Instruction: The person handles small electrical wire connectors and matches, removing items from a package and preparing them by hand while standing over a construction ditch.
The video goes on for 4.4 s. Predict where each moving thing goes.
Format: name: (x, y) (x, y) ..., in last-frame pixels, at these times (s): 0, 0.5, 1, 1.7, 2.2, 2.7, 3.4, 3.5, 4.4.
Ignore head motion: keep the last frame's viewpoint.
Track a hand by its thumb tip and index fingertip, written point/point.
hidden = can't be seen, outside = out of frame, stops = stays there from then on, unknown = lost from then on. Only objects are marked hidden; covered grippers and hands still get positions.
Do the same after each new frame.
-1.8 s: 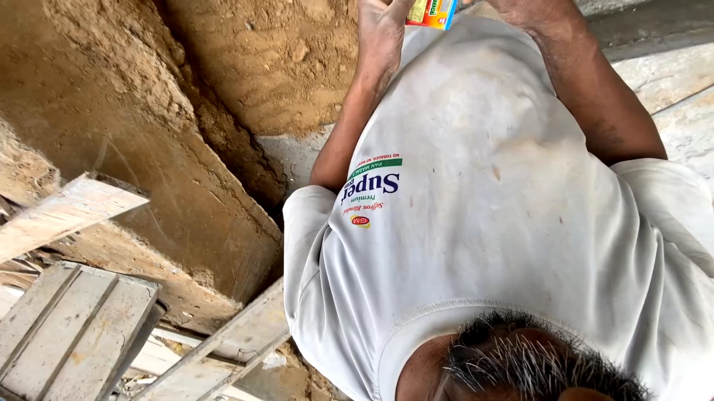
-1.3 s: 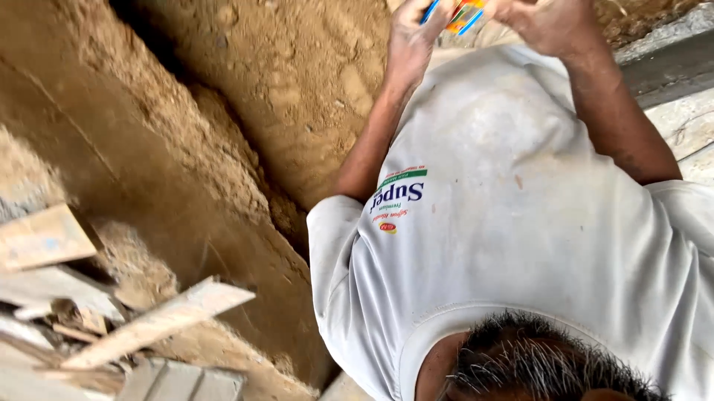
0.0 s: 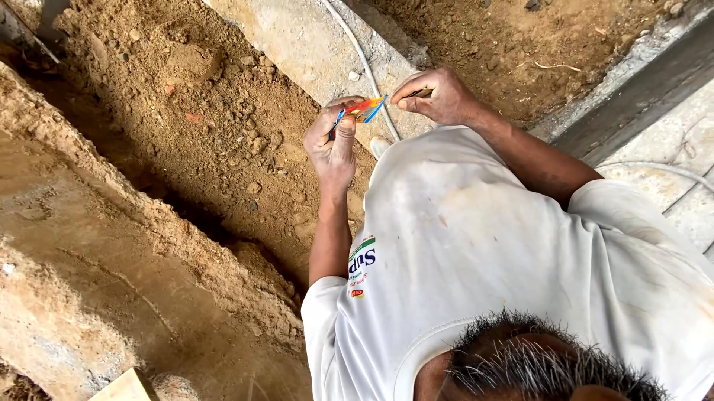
orange and blue sachet: (361, 110) (535, 247) (564, 277) (538, 268) (481, 303) (354, 338) (374, 132) (381, 123) (400, 100)
small yellow and black sachet: (422, 94) (422, 107) (427, 97) (431, 98) (435, 91) (421, 95) (387, 112) (399, 98) (414, 85)
left hand: (351, 114)/(359, 104) (509, 229)/(533, 221) (518, 291)/(562, 292) (569, 308)/(546, 279) (430, 281)/(434, 277) (329, 352)/(343, 343) (378, 124)/(385, 120) (379, 121)/(383, 117) (412, 97)/(411, 108)
right hand: (399, 106)/(395, 98) (403, 122)/(390, 114) (420, 108)/(397, 98) (424, 104)/(399, 99) (421, 99)/(402, 96) (401, 108)/(393, 100) (377, 132)/(369, 115) (377, 125)/(385, 108) (394, 107)/(409, 89)

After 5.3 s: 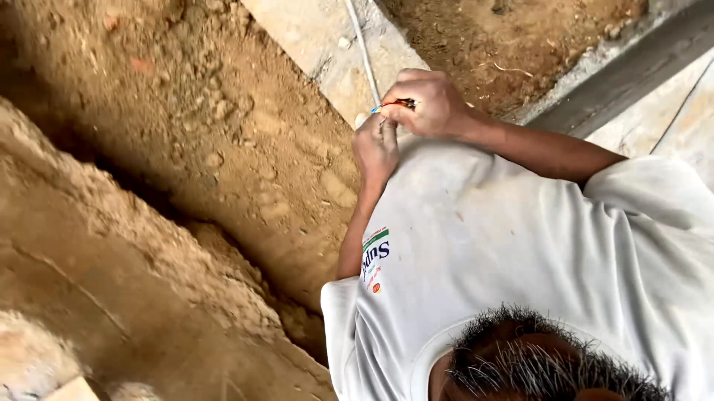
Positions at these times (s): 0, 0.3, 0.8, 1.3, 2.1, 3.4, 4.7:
orange and blue sachet: (379, 110) (386, 101) (406, 122) (389, 122) (403, 125) (389, 111) (390, 98)
small yellow and black sachet: (406, 104) (415, 101) (434, 99) (493, 73) (464, 95) (446, 100) (441, 93)
red and blue torn sachet piece: hidden hidden hidden (466, 78) (437, 104) (417, 100) (412, 102)
left hand: (391, 116)/(391, 118) (397, 114)/(397, 110) (408, 118)/(408, 118) (393, 117)/(403, 103) (441, 140)/(425, 87) (411, 98)/(412, 105) (407, 97)/(404, 95)
right hand: (384, 111)/(389, 103) (395, 101)/(398, 100) (414, 109)/(410, 102) (468, 72)/(459, 62) (437, 103)/(435, 98) (421, 107)/(416, 96) (411, 92)/(418, 90)

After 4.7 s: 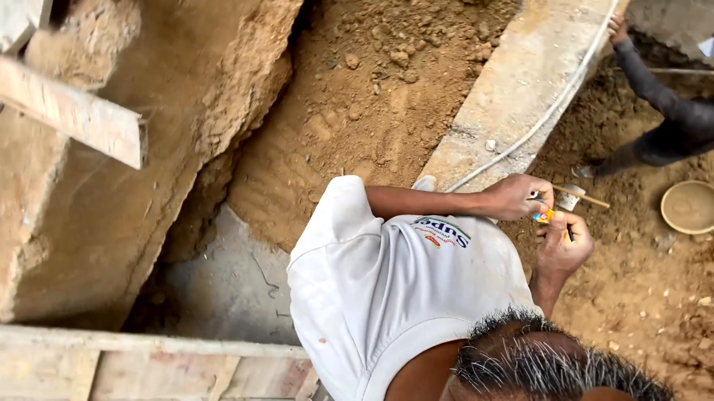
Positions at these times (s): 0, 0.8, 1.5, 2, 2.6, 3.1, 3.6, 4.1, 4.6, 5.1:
orange and blue sachet: (535, 198) (537, 190) (534, 190) (534, 193) (526, 194) (533, 199) (529, 203) (519, 204) (527, 194) (523, 186)
small yellow and black sachet: (567, 234) (568, 222) (570, 223) (570, 221) (563, 222) (570, 228) (569, 230) (565, 229) (564, 225) (560, 219)
red and blue torn sachet piece: (543, 216) (554, 203) (548, 202) (551, 204) (542, 202) (548, 210) (546, 217) (553, 226) (547, 208) (539, 203)
left hand: (545, 211)/(544, 207) (549, 204)/(549, 198) (546, 204)/(544, 199) (544, 209)/(547, 201) (540, 205)/(546, 202) (542, 207)/(548, 205) (542, 220)/(553, 212) (538, 217)/(544, 211) (538, 204)/(546, 198) (530, 200)/(533, 195)
right hand: (558, 212)/(553, 216) (547, 204)/(552, 204) (550, 204)/(555, 206) (546, 203)/(561, 193) (545, 205)/(545, 207) (550, 214)/(551, 215) (549, 216)/(554, 215) (542, 218)/(546, 214) (547, 207)/(549, 211) (543, 204)/(544, 203)

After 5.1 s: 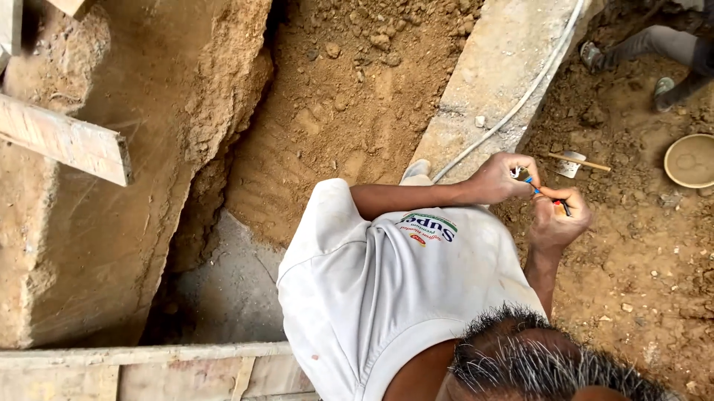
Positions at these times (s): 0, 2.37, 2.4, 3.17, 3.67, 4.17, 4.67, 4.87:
orange and blue sachet: (522, 176) (515, 169) (514, 164) (553, 175) (545, 179) (537, 174) (531, 181) (514, 178)
small yellow and black sachet: (562, 207) (694, 212) (696, 212) (583, 209) (571, 215) (565, 215) (560, 215) (558, 215)
red and blue torn sachet piece: (540, 193) (691, 202) (694, 202) hidden hidden hidden hidden hidden
left hand: (530, 190)/(533, 185) (535, 171)/(538, 173) (534, 169)/(539, 171) (541, 171)/(553, 165) (527, 167)/(535, 171) (529, 159)/(531, 167) (525, 164)/(533, 176) (515, 157)/(522, 169)
right hand: (544, 194)/(545, 193) (670, 184)/(682, 174) (670, 184)/(682, 174) (563, 183)/(567, 188) (555, 191)/(572, 189) (546, 191)/(560, 179) (532, 196)/(536, 183) (545, 198)/(550, 185)

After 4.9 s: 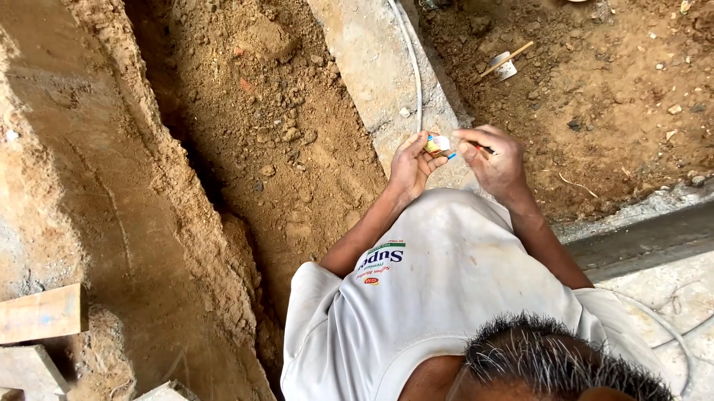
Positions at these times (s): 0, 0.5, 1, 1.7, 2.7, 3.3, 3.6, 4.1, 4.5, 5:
orange and blue sachet: (438, 146) (435, 164) (439, 170) (433, 167) (435, 168) (435, 170) (433, 172) (434, 167) (441, 169) (441, 172)
small yellow and black sachet: (485, 149) (478, 130) (455, 134) (447, 134) (454, 131) (449, 136) (446, 139) (457, 128) (449, 140) (447, 143)
left hand: (423, 132)/(437, 135) (440, 135)/(442, 145) (448, 141)/(452, 140) (441, 138)/(441, 133) (440, 139)/(441, 127) (440, 138)/(442, 141) (439, 139)/(444, 139) (441, 132)/(451, 124) (451, 139)/(456, 134) (451, 143)/(453, 142)
right hand: (462, 147)/(457, 134) (477, 129)/(471, 102) (459, 137)/(450, 113) (457, 139)/(455, 122) (456, 142)/(458, 129) (460, 138)/(461, 124) (456, 145)/(452, 129) (464, 127)/(467, 121) (459, 137)/(462, 133) (453, 139)/(460, 139)

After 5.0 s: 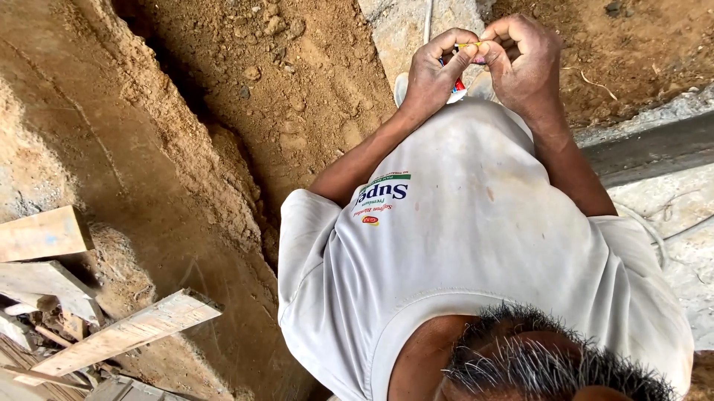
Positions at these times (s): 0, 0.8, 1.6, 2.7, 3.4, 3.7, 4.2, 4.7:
orange and blue sachet: (456, 89) (451, 85) (444, 75) (423, 55) (419, 61) (419, 62) (421, 66) (426, 67)
small yellow and black sachet: (469, 49) (469, 44) (448, 33) (426, 25) (419, 32) (419, 35) (422, 38) (426, 38)
left hand: (473, 48)/(476, 48) (467, 39)/(472, 41) (450, 32)/(455, 31) (413, 11)/(419, 12) (408, 19)/(413, 19) (408, 21)/(413, 23) (412, 24)/(417, 26) (417, 25)/(421, 28)
right hand: (478, 43)/(487, 43) (476, 40)/(482, 39) (463, 43)/(474, 37) (497, 26)/(500, 7) (493, 28)/(484, 20) (492, 29)/(487, 22) (489, 30)/(481, 24) (500, 26)/(491, 36)

